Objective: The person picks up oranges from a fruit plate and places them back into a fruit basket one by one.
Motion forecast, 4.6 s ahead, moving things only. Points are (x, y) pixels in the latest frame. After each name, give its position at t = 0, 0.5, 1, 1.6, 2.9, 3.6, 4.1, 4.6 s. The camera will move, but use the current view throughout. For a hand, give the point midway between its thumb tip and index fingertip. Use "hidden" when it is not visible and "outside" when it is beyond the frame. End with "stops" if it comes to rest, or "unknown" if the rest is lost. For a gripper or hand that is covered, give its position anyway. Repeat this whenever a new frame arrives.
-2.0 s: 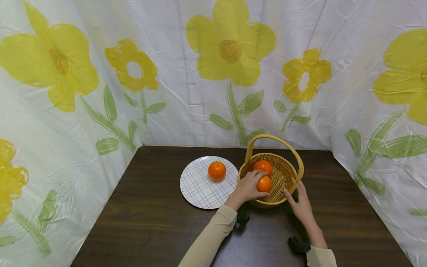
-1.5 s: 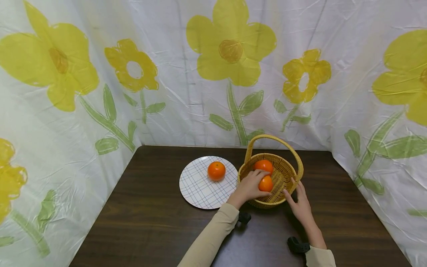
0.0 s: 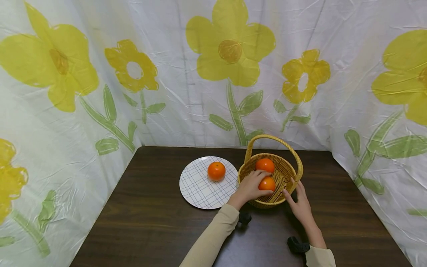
left hand: (269, 183) (267, 184) (264, 184) (259, 185) (248, 185) (242, 185) (235, 185) (228, 179)

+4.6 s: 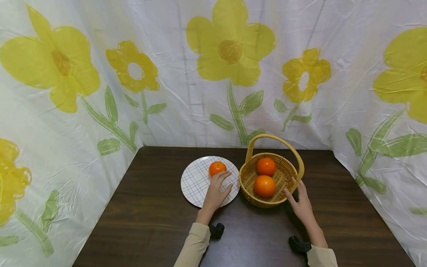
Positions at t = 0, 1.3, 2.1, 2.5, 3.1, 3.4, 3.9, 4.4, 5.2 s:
left hand: (229, 179) (221, 174) (220, 170) (219, 169) (217, 168) (218, 168) (218, 169) (220, 170) (223, 172)

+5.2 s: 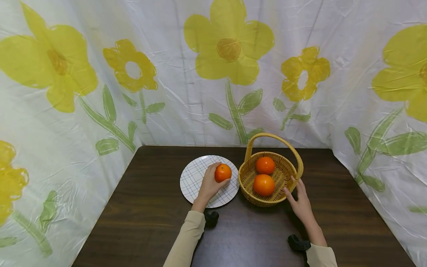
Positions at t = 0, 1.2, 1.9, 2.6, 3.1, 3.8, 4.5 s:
orange: (223, 173) (230, 171) (236, 168) (242, 170) (243, 170) (247, 171) (249, 173)
left hand: (223, 172) (231, 169) (236, 167) (243, 169) (244, 169) (247, 170) (250, 172)

